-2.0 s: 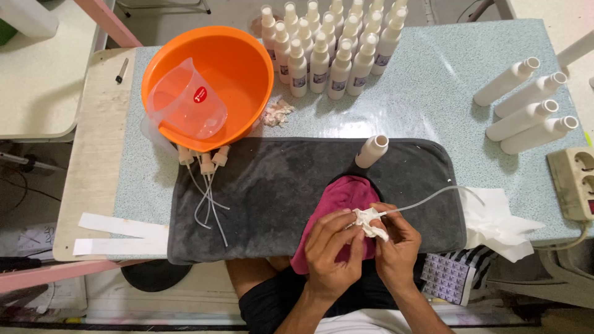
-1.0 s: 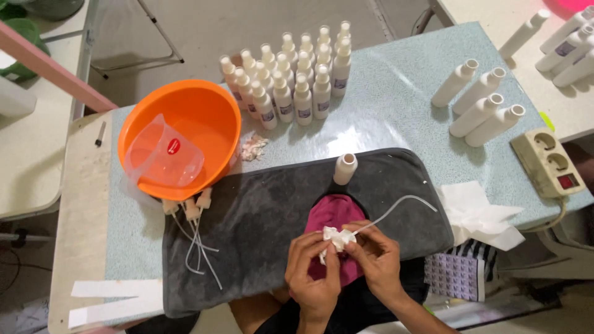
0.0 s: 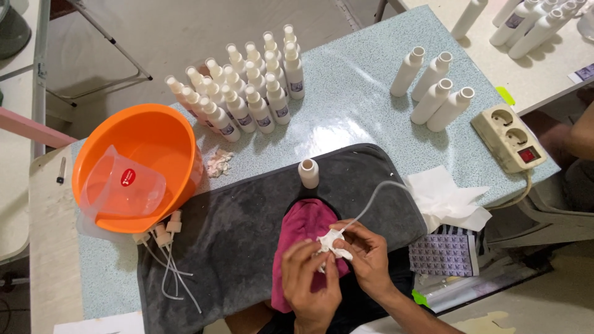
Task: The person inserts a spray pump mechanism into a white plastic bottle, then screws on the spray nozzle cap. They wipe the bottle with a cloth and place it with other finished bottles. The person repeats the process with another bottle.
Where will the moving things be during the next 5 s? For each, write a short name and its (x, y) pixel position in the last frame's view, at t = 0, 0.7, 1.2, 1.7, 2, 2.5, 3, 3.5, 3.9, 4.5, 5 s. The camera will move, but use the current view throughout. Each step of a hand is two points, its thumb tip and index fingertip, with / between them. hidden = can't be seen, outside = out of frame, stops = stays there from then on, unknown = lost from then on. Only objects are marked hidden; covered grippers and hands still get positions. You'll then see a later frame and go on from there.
white spray pump with dip tube: (334, 237) (323, 244) (320, 253) (431, 197) (314, 257) (316, 257) (323, 258) (318, 249) (321, 252) (323, 249) (334, 243)
crumpled white tissue: (329, 247) (303, 253) (295, 257) (303, 259) (302, 266) (302, 261) (312, 267) (305, 264) (308, 262) (314, 266) (329, 260)
left hand: (330, 254)/(328, 253) (298, 257)/(299, 256) (290, 265)/(286, 245) (300, 259)/(306, 250) (297, 270)/(304, 255) (297, 263)/(306, 250) (306, 265)/(321, 251) (306, 266)/(316, 258) (298, 265)/(317, 255) (325, 265)/(327, 245) (337, 263)/(331, 247)
right hand: (335, 243)/(335, 230) (325, 248)/(324, 235) (327, 255)/(319, 240) (447, 190)/(441, 187) (320, 261)/(317, 249) (321, 265)/(316, 252) (332, 258)/(319, 251) (322, 260)/(316, 238) (328, 258)/(313, 238) (328, 256)/(320, 233) (333, 252)/(334, 236)

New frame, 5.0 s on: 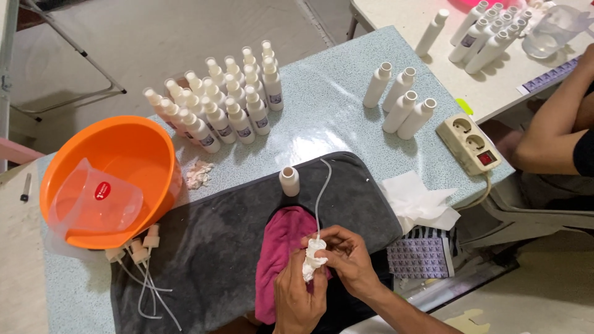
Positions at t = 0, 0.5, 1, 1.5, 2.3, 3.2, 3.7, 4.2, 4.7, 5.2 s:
white spray pump with dip tube: (316, 247) (318, 265) (306, 254) (303, 262) (302, 251) (308, 268) (302, 263) (304, 260) (300, 268) (301, 265)
crumpled white tissue: (312, 263) (311, 278) (298, 272) (291, 279) (292, 265) (297, 278) (293, 280) (291, 271) stops
left hand: (320, 266)/(314, 251) (315, 283)/(330, 289) (310, 268)/(313, 247) (306, 274)/(313, 256) (299, 270)/(296, 253) (291, 281)/(294, 266) (300, 272)/(313, 251) (295, 273)/(296, 271) (285, 268)/(294, 278) (281, 282)/(276, 261)
right hand: (315, 255)/(316, 239) (325, 267)/(314, 262) (313, 258)/(298, 237) (310, 260)/(287, 262) (301, 259)/(293, 246) (314, 267)/(294, 273) (313, 260)/(291, 259) (309, 266)/(297, 258) (302, 280)/(290, 260) (301, 275)/(293, 256)

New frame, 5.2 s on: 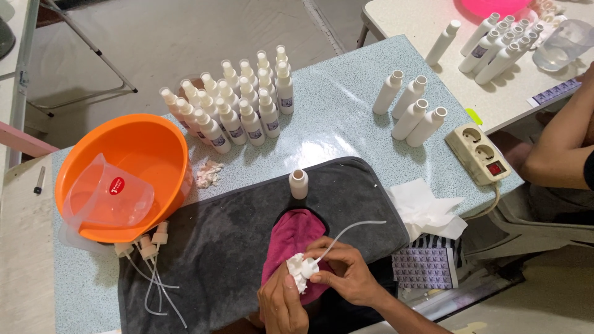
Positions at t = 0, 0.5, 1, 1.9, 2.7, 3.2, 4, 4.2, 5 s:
white spray pump with dip tube: (309, 267) (318, 252) (315, 248) (310, 252) (313, 258) (312, 259) (317, 258) (315, 258) (309, 244)
crumpled white tissue: (297, 272) (311, 266) (304, 261) (302, 265) (305, 266) (302, 269) (308, 270) (307, 268) (300, 254)
left hand: (288, 284)/(284, 263) (309, 271)/(308, 253) (304, 266)/(300, 260) (299, 269)/(299, 262) (313, 270)/(309, 252) (313, 272)/(305, 261) (321, 273)/(309, 264) (321, 272)/(306, 261) (314, 254)/(300, 246)
right hand: (309, 277)/(302, 257) (320, 256)/(315, 247) (314, 257)/(317, 243) (310, 263)/(315, 246) (313, 263)/(311, 253) (314, 267)/(309, 252) (321, 264)/(314, 250) (315, 264)/(309, 253) (313, 248)/(306, 238)

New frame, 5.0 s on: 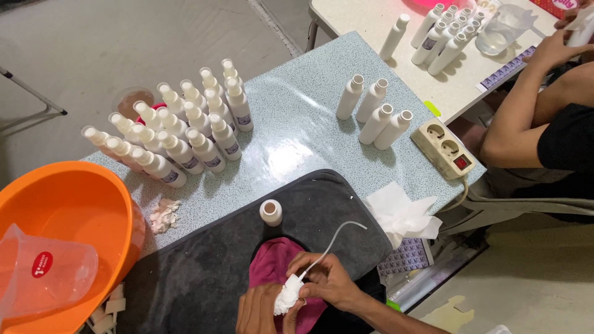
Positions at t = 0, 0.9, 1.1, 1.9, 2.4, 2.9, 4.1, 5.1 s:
left hand: (301, 298)/(284, 287) (294, 295)/(283, 285) (296, 293)/(279, 279) (294, 296)/(286, 289) (299, 293)/(284, 284) (292, 292)/(280, 284) (286, 292)/(280, 275) (291, 297)/(280, 280)

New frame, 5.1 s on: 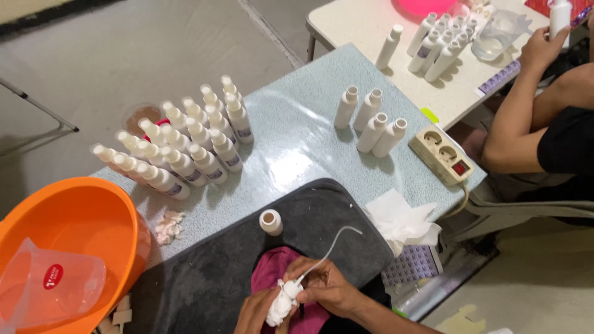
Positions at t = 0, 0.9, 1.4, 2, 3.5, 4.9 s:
white spray pump with dip tube: (292, 289) (293, 282) (294, 286) (298, 281) (329, 258) outside
crumpled white tissue: (280, 307) (281, 302) (281, 306) (288, 302) (256, 311) (245, 307)
left hand: (293, 305)/(281, 288) (293, 301)/(282, 290) (295, 302)/(284, 289) (302, 301)/(289, 289) (264, 322)/(246, 304) (241, 320)/(259, 302)
right hand: (299, 297)/(293, 280) (302, 289)/(292, 267) (295, 300)/(288, 271) (305, 286)/(295, 269) (344, 251)/(327, 232) outside

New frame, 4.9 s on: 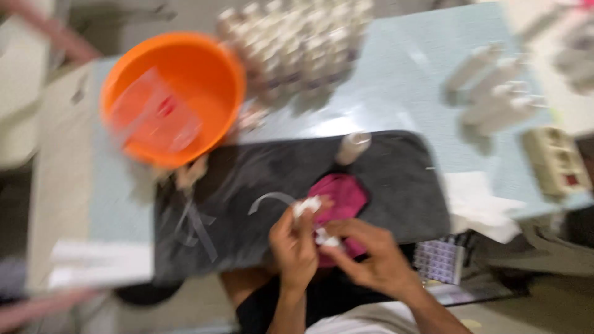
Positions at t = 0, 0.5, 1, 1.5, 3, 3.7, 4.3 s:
white spray pump with dip tube: (327, 239) (328, 254) (339, 255) (327, 218) (343, 227) (308, 219) (308, 218)
crumpled white tissue: (307, 206) (270, 191) (234, 188) (300, 213) (293, 190) stops
left hand: (308, 211)/(323, 206) (267, 190)/(285, 188) (234, 187)/(242, 176) (299, 221)/(308, 227) (351, 238)/(331, 216) (319, 218)/(303, 213) (320, 217)/(305, 214)
right hand: (325, 250)/(325, 236) (325, 262)/(321, 248) (332, 253)/(325, 247) (324, 234)/(332, 205) (355, 232)/(348, 210) (387, 194)/(368, 173) (408, 175)/(415, 190)

